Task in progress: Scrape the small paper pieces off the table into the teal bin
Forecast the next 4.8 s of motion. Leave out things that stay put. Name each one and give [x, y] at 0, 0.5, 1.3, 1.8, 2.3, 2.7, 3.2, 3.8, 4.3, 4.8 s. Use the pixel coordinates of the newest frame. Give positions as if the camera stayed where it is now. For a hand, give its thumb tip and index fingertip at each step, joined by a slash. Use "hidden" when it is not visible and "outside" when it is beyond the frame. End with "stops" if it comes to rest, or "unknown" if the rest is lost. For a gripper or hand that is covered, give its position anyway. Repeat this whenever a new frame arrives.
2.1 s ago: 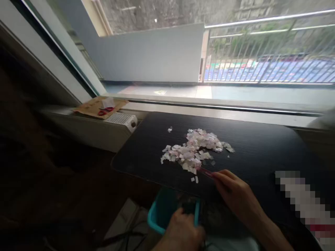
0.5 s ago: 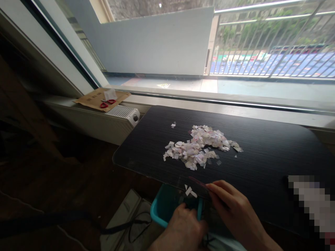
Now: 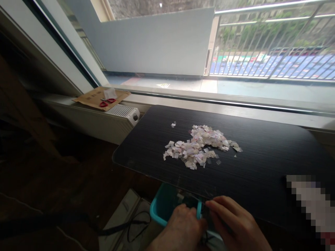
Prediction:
teal two-compartment bin: [193, 208] [192, 208] [192, 208] [192, 207] [192, 208] [191, 209] [179, 208] [188, 207] stops
translucent pink scraper: [199, 199] [205, 176] [201, 177] [205, 176] [216, 184] [222, 189] [213, 188] [201, 183] [195, 170] [207, 177]
left hand: outside/[202, 234] outside/[199, 235] outside/[198, 235] outside/[199, 236] outside/[199, 235] outside/[193, 240] [180, 244]/[183, 234] outside/[191, 237] outside/[192, 235] outside/[193, 234]
right hand: [217, 211]/[206, 206] [215, 184]/[207, 180] [212, 186]/[205, 184] [215, 185]/[209, 186] [225, 192]/[220, 190] [233, 197]/[227, 196] [227, 198]/[219, 197] [214, 192]/[206, 193] [204, 176]/[198, 178] [214, 186]/[208, 184]

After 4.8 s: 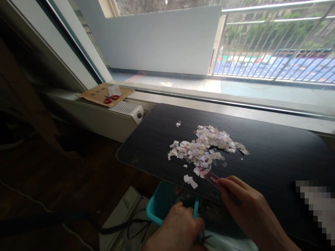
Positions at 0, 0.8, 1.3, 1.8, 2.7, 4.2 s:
teal two-compartment bin: [192, 208] [192, 208] [192, 208] [192, 208] [192, 208] [179, 215]
translucent pink scraper: [213, 179] [207, 185] [206, 175] [218, 178] [203, 184] [210, 195]
left hand: outside/[197, 236] outside/[198, 236] outside/[197, 235] outside/[198, 237] outside/[198, 237] outside/[181, 247]
right hand: [221, 189]/[214, 186] [221, 195]/[213, 193] [216, 182]/[209, 182] [225, 187]/[219, 186] [214, 193]/[208, 195] [223, 205]/[216, 206]

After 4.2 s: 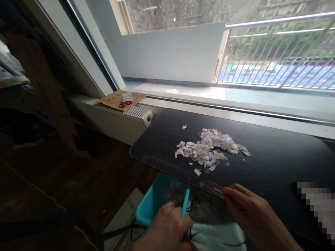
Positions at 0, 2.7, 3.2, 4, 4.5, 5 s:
teal two-compartment bin: [184, 208] hidden [186, 200] [185, 199] [187, 201] [189, 202]
translucent pink scraper: [214, 188] [218, 169] [218, 179] [217, 173] [220, 174] [220, 180]
right hand: [225, 197]/[219, 199] [228, 176]/[222, 178] [230, 183]/[222, 185] [228, 178]/[222, 179] [230, 181]/[226, 181] [229, 185]/[225, 186]

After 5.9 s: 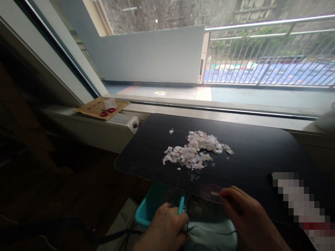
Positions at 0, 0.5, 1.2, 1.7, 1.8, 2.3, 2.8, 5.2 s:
teal two-compartment bin: [180, 211] [192, 213] [194, 213] [194, 213] [194, 213] [193, 213] [192, 214] [189, 216]
translucent pink scraper: [213, 193] [208, 179] [201, 174] [198, 177] [196, 183] [194, 190] [199, 195] [223, 163]
left hand: [180, 235]/[184, 232] outside/[197, 239] [202, 249]/[199, 236] [202, 246]/[199, 237] [202, 246]/[200, 237] [202, 245]/[200, 237] [200, 246]/[199, 237] [199, 243]/[188, 243]
right hand: [223, 198]/[220, 199] [218, 188]/[213, 185] [210, 181]/[205, 178] [208, 184]/[203, 182] [206, 188]/[201, 187] [208, 194]/[202, 195] [211, 199]/[206, 200] [231, 171]/[227, 169]

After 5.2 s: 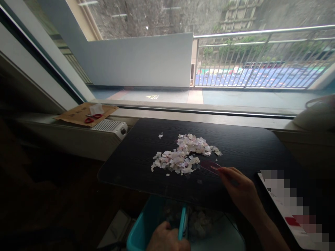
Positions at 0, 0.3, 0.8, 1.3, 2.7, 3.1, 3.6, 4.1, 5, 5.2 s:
teal two-compartment bin: [181, 225] [183, 226] [184, 225] [189, 226] [187, 225] stops
translucent pink scraper: [211, 167] [206, 175] [205, 171] [198, 185] [198, 180] [196, 181] [191, 197] [191, 203] [208, 168] [209, 180]
right hand: [220, 174]/[216, 172] [214, 178]/[210, 177] [213, 177]/[209, 176] [207, 188]/[203, 189] [207, 188]/[203, 186] [205, 190]/[201, 188] [201, 202]/[197, 204] [203, 205]/[199, 207] [215, 174]/[211, 172] [218, 186]/[213, 183]

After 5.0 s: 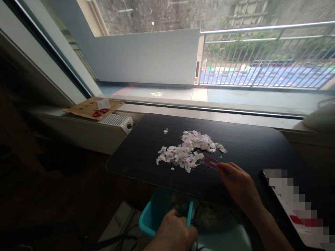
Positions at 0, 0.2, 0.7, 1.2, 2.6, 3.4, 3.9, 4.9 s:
translucent pink scraper: [212, 163] [213, 175] [203, 185] [204, 187] [200, 171] [211, 171] [208, 177] [207, 170]
right hand: [220, 170]/[215, 167] [222, 181]/[217, 178] [214, 189]/[209, 188] [213, 197]/[208, 196] [210, 174]/[205, 174] [219, 178]/[215, 177] [218, 182]/[214, 180] [215, 175]/[212, 174]

